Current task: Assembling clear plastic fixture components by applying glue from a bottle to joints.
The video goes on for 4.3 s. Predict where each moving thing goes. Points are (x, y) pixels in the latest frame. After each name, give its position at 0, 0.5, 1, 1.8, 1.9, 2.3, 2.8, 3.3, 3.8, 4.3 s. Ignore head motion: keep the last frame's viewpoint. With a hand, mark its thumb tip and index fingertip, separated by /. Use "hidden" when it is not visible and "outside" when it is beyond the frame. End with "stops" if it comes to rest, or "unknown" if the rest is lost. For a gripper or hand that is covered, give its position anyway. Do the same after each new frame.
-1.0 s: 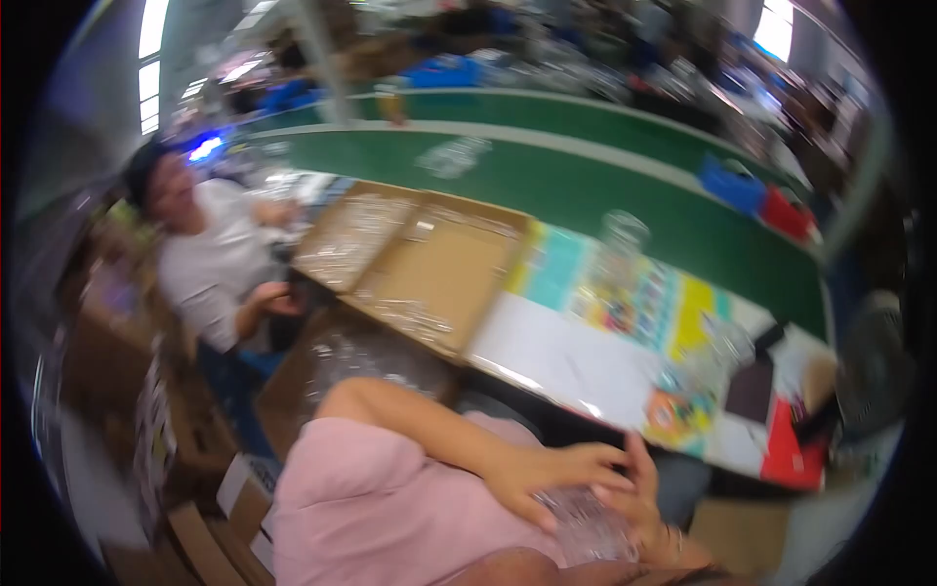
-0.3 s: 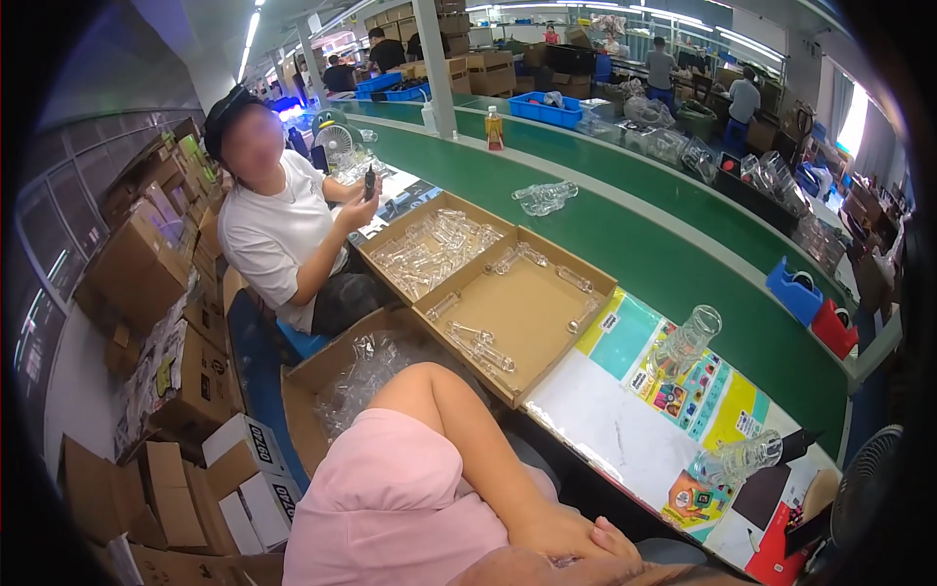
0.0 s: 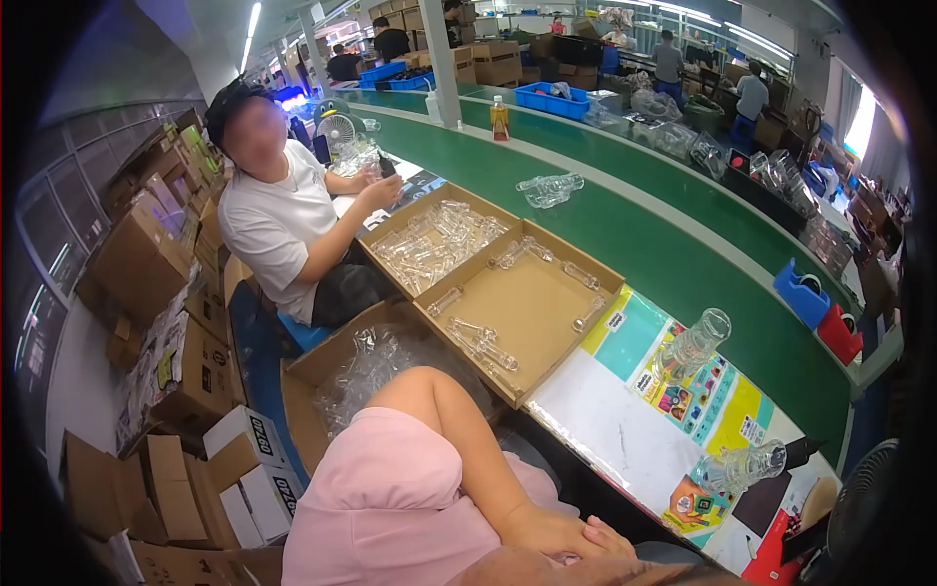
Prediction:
clear plastic fixture with side tubes: (567, 560) (566, 556) (567, 567) (604, 554) (600, 553) (621, 497) (651, 233) (682, 270) stops
left hand: (563, 583)/(600, 574) (558, 581)/(608, 575) outside/(590, 582) (586, 576)/(660, 532) (571, 578)/(656, 525) (574, 528)/(622, 473) (634, 245)/(621, 222) (659, 251)/(652, 239) (448, 248)/(439, 231) (438, 262)/(424, 258)
right hand: (612, 541)/(639, 496) (608, 542)/(626, 501) (605, 549)/(615, 514) (635, 539)/(625, 510) (638, 549)/(632, 524) (685, 488)/(664, 481) (643, 478)/(645, 472) (639, 480)/(639, 475) (634, 476)/(635, 470) (627, 490)/(628, 485)

